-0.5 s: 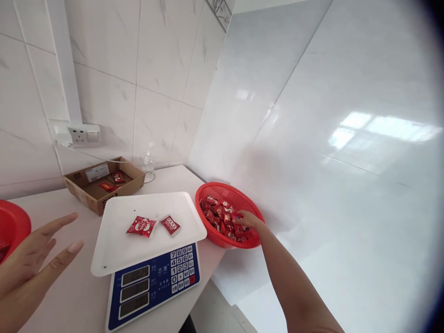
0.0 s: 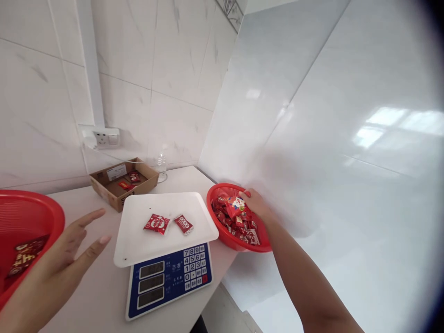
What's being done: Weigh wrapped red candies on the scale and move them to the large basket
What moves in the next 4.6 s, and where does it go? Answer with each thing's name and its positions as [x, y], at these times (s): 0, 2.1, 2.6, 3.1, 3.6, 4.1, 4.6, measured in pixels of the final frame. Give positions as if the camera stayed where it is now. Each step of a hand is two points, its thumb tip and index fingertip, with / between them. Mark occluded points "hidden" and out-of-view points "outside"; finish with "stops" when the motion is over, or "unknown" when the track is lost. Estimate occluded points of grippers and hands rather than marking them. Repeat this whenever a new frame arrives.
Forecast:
large red cartoon candy packet: [237, 203] [169, 207] stops
small dark red candy: hidden hidden hidden [239, 222] [182, 224] [174, 229] [174, 229]
right hand: [240, 193]/[241, 195] [234, 212]/[231, 203] [244, 203]/[240, 197] [243, 226]/[239, 226] [185, 218]/[181, 211] [229, 233]/[231, 229] [230, 233]/[231, 232]

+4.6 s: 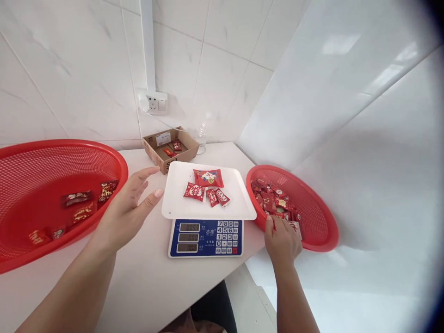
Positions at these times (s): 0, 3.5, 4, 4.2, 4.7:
red and white square candy packet: [194, 191] [194, 191] [195, 195] [182, 196] [142, 200]
left hand: [161, 188]/[158, 170] [166, 207]/[172, 195] [194, 198]/[200, 191] [171, 184]/[178, 179] [203, 205]/[215, 198]

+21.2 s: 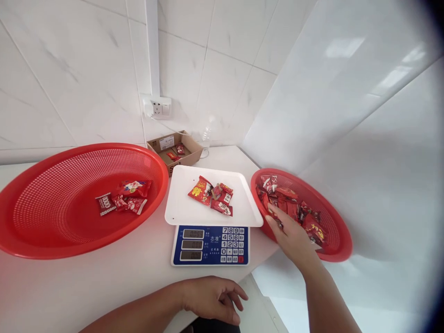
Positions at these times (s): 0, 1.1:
left hand: [241, 329]/[249, 302] [225, 314]/[231, 289]
right hand: [268, 216]/[266, 205] [275, 228]/[277, 221]

